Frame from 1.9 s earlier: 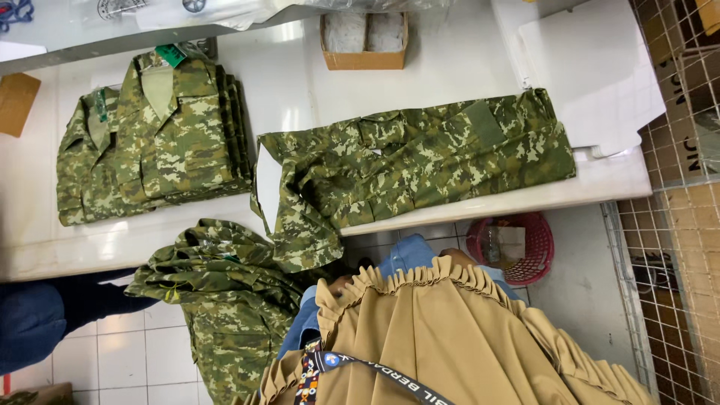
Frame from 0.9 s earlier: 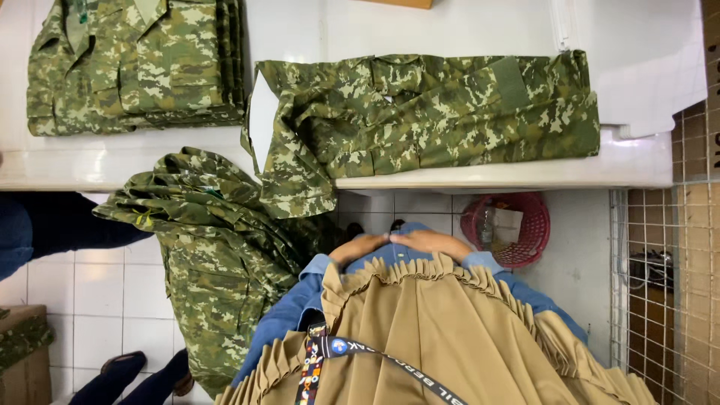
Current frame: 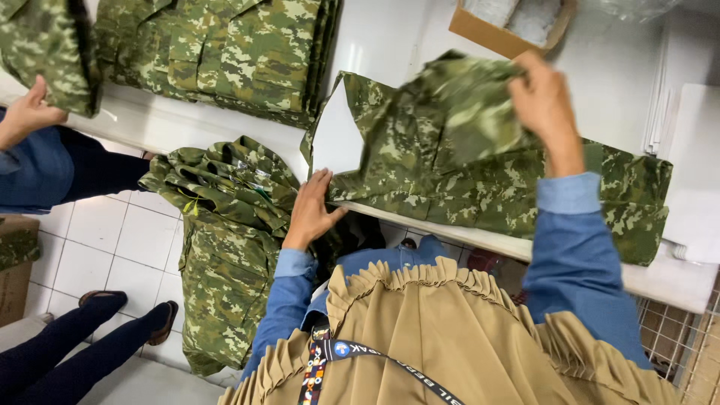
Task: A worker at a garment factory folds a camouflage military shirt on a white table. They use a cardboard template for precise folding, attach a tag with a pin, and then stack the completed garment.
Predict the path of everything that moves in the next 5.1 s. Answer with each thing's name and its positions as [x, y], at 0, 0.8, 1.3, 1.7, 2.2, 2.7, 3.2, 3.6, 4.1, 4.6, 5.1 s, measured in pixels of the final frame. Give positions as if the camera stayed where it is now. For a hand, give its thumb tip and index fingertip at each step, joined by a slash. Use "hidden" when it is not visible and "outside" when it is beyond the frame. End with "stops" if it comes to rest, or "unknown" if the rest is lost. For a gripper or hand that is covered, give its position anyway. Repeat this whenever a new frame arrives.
camouflage military shirt: [472, 163] [467, 171] [474, 166] [472, 161] [486, 174] [472, 176] [467, 163] [465, 165] [463, 153] [445, 171] [445, 175]
white cardboard template: [338, 135] [338, 128] [337, 116] [335, 116] [339, 117] [340, 123] [338, 128] [336, 128] [339, 122] stops
clear plastic clip: hidden hidden hidden hidden hidden [548, 53] [474, 89] [420, 115] [358, 145] stops
left hand: [344, 213]/[331, 178] [323, 170]/[322, 169] [351, 120]/[348, 121] [360, 137]/[354, 145] [363, 143]/[357, 146] [366, 147]/[363, 150] [368, 143]/[361, 146] [364, 144]/[357, 147] [360, 150]/[354, 144] stops
right hand: [504, 98]/[500, 82] [359, 142]/[374, 143] [358, 135]/[365, 136] [365, 133]/[368, 135] [383, 132]/[384, 111] [547, 59]/[542, 58] [561, 28]/[563, 20] [569, 35]/[561, 26] [361, 146]/[362, 146] [355, 135]/[356, 135] [360, 136]/[359, 138]

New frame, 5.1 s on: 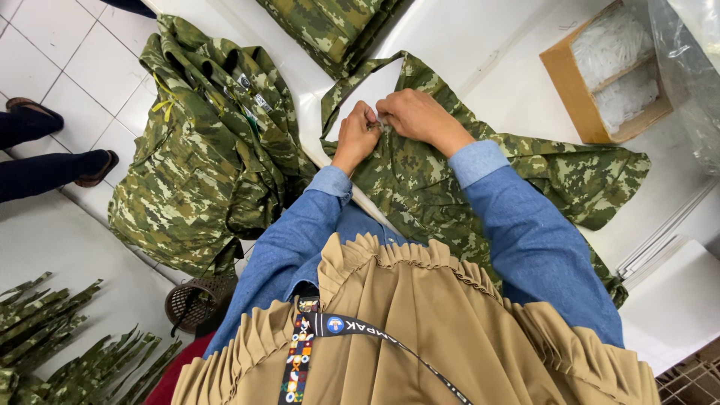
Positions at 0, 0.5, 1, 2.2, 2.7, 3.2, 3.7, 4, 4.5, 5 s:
camouflage military shirt: [444, 191] [481, 168] [488, 193] [491, 201] [497, 214] [500, 211] [496, 211] [497, 216] [491, 216] [499, 218]
white cardboard template: [377, 87] [380, 88] [379, 96] [396, 112] stops
clear plastic clip: [380, 121] [383, 125] [401, 124] stops
left hand: [380, 133]/[375, 123] [380, 132]/[375, 125] [346, 137]/[341, 135] [450, 184]/[457, 181] [458, 173]/[461, 173] [463, 187]/[459, 187] [470, 229]/[473, 187] [468, 234]/[480, 196] [454, 237]/[470, 192] [458, 222]/[450, 175]
right hand: [388, 120]/[386, 123] [389, 126]/[386, 131] [401, 153]/[402, 121] [466, 203]/[476, 205] [546, 248]/[562, 268] [547, 274]/[588, 270] [601, 331]/[606, 342] [595, 332]/[599, 340] [585, 341]/[581, 350] [625, 223]/[674, 238]

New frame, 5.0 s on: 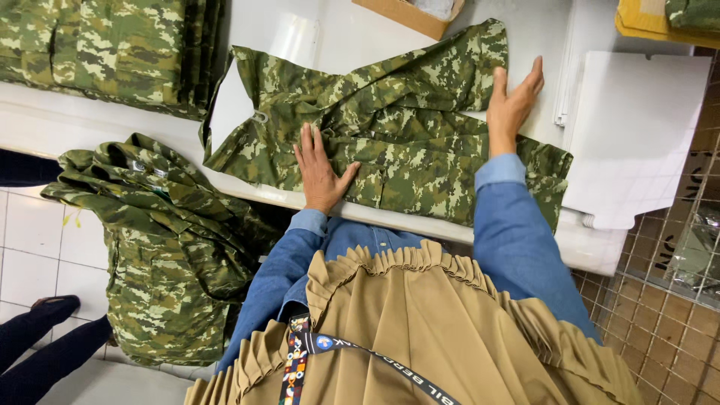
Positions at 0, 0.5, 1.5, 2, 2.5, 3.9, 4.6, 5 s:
camouflage military shirt: [388, 141] [389, 139] [388, 137] [391, 145] [392, 152] [390, 156] [389, 150] [394, 150]
left hand: [362, 166]/[320, 131] [356, 165]/[346, 135] [357, 166]/[346, 139] [356, 165]/[345, 139] [352, 169]/[343, 143] [315, 147]/[300, 126] [294, 136]/[305, 130] [374, 152]/[372, 122]
right hand: [496, 75]/[542, 58] [481, 70]/[505, 57] [489, 80]/[500, 68] [530, 106]/[530, 100] [524, 178]/[528, 177] [395, 113]/[396, 114] [340, 163]/[341, 130] [481, 188]/[515, 187]

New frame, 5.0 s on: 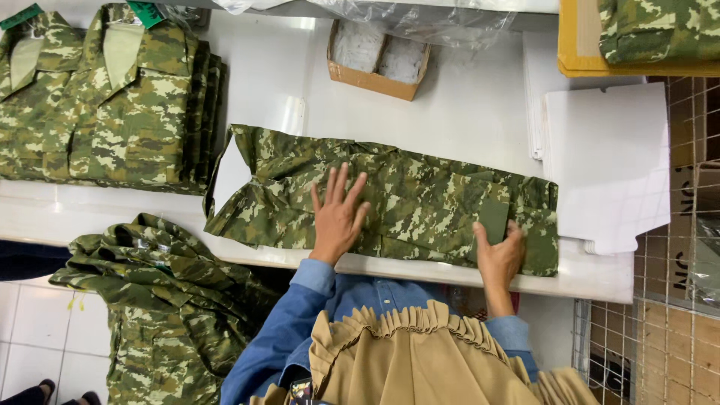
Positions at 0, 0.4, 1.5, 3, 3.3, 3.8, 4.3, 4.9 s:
camouflage military shirt: [385, 202] [388, 211] [380, 209] [389, 208] [397, 200] [305, 179] [316, 187] [301, 171]
left hand: [365, 206]/[360, 179] [401, 230]/[389, 197] [376, 230]/[370, 204] [365, 230]/[366, 205] [362, 228]/[367, 205] [342, 251]/[349, 237] [337, 242]/[345, 234] [300, 248]/[316, 268]
right hand: [474, 229]/[506, 224] [491, 229]/[501, 235] [384, 213]/[384, 187] [540, 212]/[560, 223] [513, 143]/[536, 166] [244, 145]/[251, 117] [388, 153]/[390, 168] [384, 178]/[397, 191]

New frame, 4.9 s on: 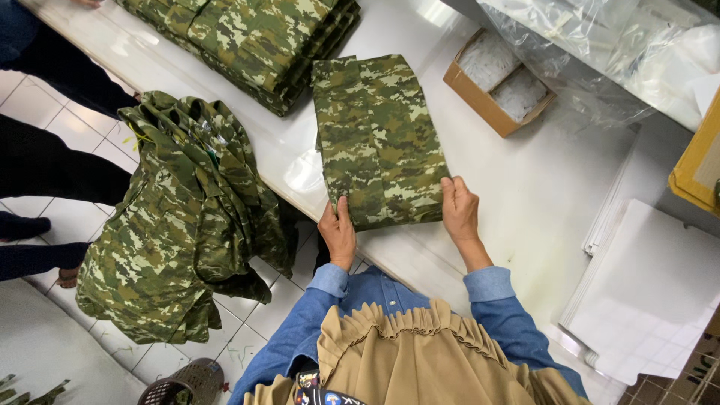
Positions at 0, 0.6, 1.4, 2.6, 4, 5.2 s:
camouflage military shirt: [379, 144] [405, 179] [406, 174] [420, 184] [413, 177] [403, 193]
white cardboard template: hidden hidden hidden hidden [444, 90] [436, 120]
left hand: [341, 209]/[343, 234] [358, 229]/[350, 243] [381, 146]/[377, 143] [418, 167]/[403, 143] [435, 140]/[391, 143] [381, 122]/[379, 127]
right hand: [446, 192]/[449, 209] [369, 233]/[368, 196] [395, 88]/[400, 96] [419, 157]/[417, 137] [431, 175]/[456, 170] [378, 143]/[396, 135]

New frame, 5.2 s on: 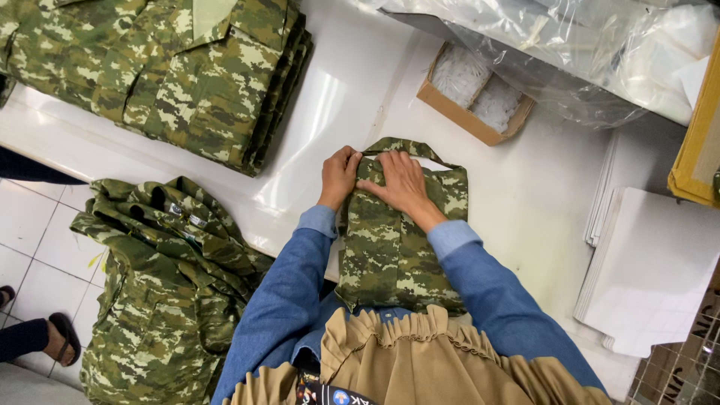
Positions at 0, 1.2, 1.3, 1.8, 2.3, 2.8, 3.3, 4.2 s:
camouflage military shirt: [403, 231] [401, 230] [399, 230] [397, 233] [389, 230] [390, 225] [382, 228] [382, 223]
white cardboard template: [428, 164] [396, 158] [440, 168] [381, 157] [393, 159] [391, 159] [415, 159] [409, 159]
clear plastic clip: hidden hidden hidden hidden hidden [442, 100] [346, 153] hidden
left hand: [362, 159]/[361, 163] [369, 163]/[371, 155] [368, 157]/[370, 154] [364, 162]/[365, 161] [350, 166]/[348, 167] [349, 162]/[347, 161] stops
right hand: [365, 185]/[381, 169] [404, 179]/[408, 170] [384, 179]/[388, 162] [370, 169]/[387, 161] [454, 92]/[453, 90] [438, 106]/[439, 101] [348, 151]/[346, 148] [348, 161]/[347, 161]

